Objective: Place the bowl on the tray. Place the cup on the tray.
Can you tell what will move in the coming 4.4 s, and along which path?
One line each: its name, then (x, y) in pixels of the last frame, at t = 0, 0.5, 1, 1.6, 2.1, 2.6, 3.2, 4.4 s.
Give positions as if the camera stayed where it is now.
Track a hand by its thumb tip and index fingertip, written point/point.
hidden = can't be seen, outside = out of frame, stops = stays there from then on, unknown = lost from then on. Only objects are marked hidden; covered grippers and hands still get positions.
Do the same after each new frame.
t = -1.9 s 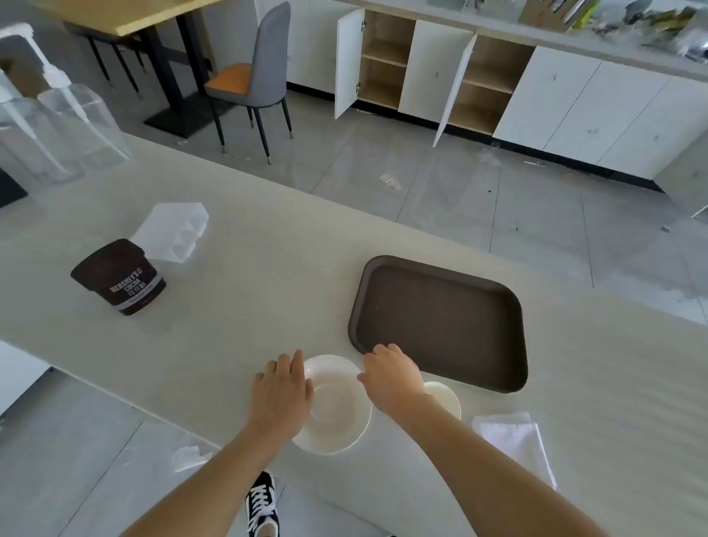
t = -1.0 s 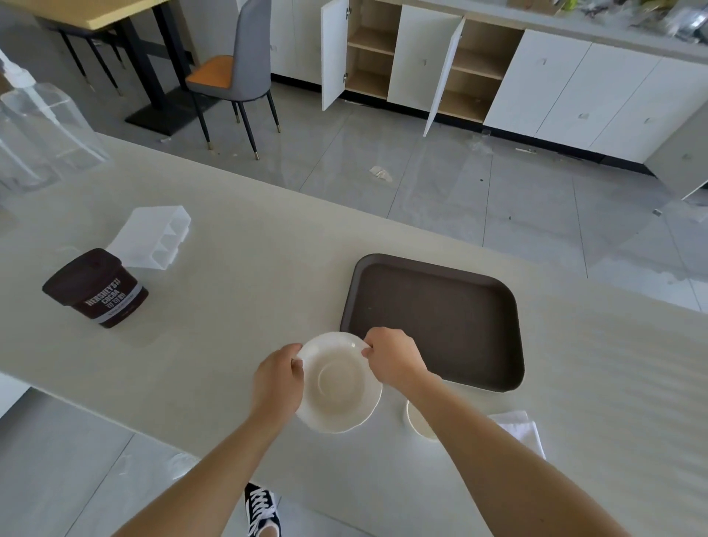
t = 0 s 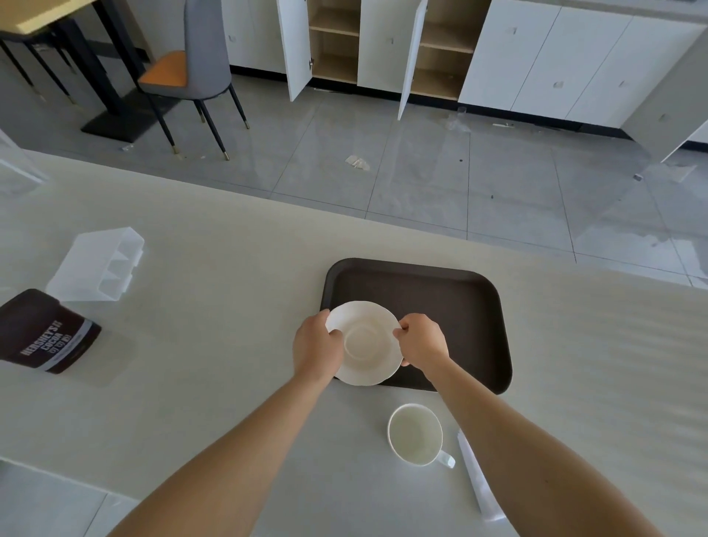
white cup with handle: (415, 434) (415, 434) (415, 434) (415, 434) (415, 435) (421, 411) (436, 350) (433, 338)
left hand: (328, 335)/(333, 322) (334, 331)/(326, 307) (300, 361)/(297, 335) (298, 382)/(281, 355) stops
right hand: (402, 331)/(399, 340) (406, 326)/(398, 334) (422, 339)/(407, 344) (456, 391)/(444, 391) (433, 463)/(436, 447) (448, 427)/(447, 421) (463, 362)/(462, 357) (463, 343)/(462, 326)

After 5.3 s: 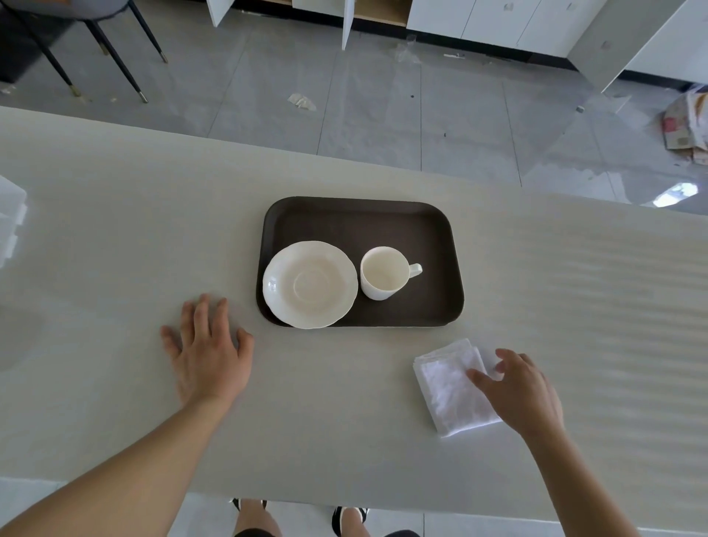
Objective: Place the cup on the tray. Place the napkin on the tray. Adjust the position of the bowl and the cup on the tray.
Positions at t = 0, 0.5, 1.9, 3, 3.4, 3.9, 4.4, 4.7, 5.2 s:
folded white napkin: (456, 387) (453, 389) (461, 277) (435, 283) (427, 293) stops
right hand: (470, 366)/(496, 351) (463, 372)/(487, 386) (474, 270)/(490, 277) (453, 280)/(482, 269) (452, 263)/(470, 249) (401, 209)/(410, 194) (323, 234)/(326, 226) (327, 240)/(330, 245) (327, 238)/(325, 245)

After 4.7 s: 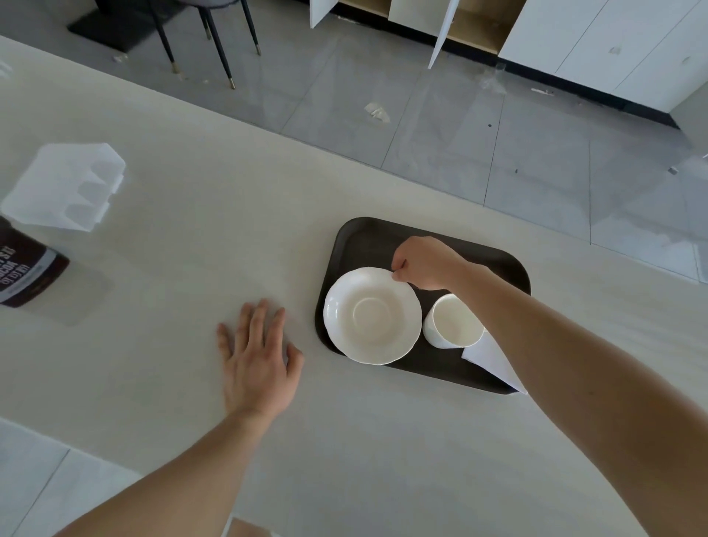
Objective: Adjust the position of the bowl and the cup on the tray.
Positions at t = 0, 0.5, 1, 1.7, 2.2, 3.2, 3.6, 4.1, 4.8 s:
white shallow bowl: (372, 316) (372, 313) (375, 280) (376, 258) stops
white cup with handle: (454, 322) (454, 322) (454, 322) (454, 322) (454, 322) (454, 322) (454, 322) (451, 312) (457, 263)
right hand: (398, 272)/(400, 277) (398, 269)/(394, 276) (411, 249)/(404, 256) (421, 245)/(415, 248) (422, 249)/(415, 248) (441, 244)/(437, 248) (510, 325)/(488, 312) (487, 313)/(480, 315) (467, 283)/(470, 300)

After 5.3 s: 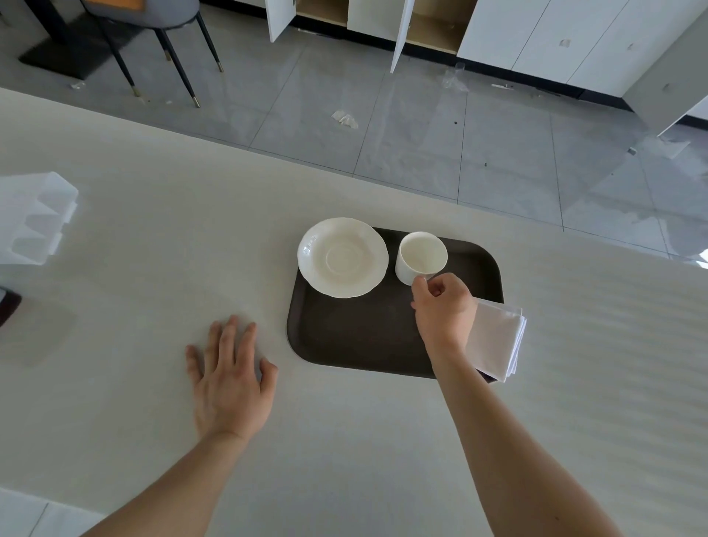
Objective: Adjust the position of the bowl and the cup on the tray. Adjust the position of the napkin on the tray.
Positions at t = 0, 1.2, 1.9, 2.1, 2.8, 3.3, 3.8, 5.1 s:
folded white napkin: (490, 339) (490, 339) (490, 339) (490, 339) (491, 340) (488, 327) (486, 321) (484, 292)
left hand: (258, 363)/(247, 331) (259, 364)/(247, 331) (258, 364)/(247, 332) (262, 366)/(250, 332) (261, 365)/(248, 332) (318, 361)/(314, 333) (430, 361)/(425, 334) (419, 326)/(437, 327)
right hand: (422, 277)/(425, 297) (410, 272)/(415, 291) (455, 308)/(458, 312) (509, 336)/(508, 335) (503, 349)/(508, 361) (497, 334)/(502, 344) (500, 335)/(508, 324) (496, 324)/(495, 323)

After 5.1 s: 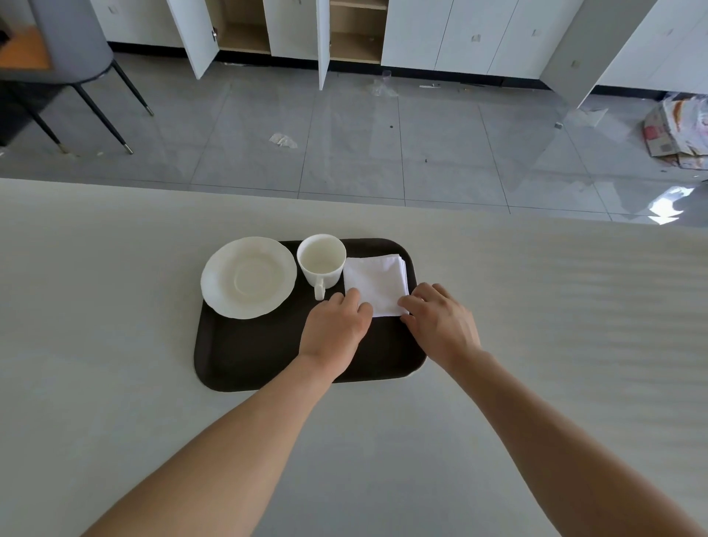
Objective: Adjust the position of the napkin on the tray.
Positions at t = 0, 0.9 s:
left hand: (333, 331)/(348, 329) (361, 325)/(359, 317)

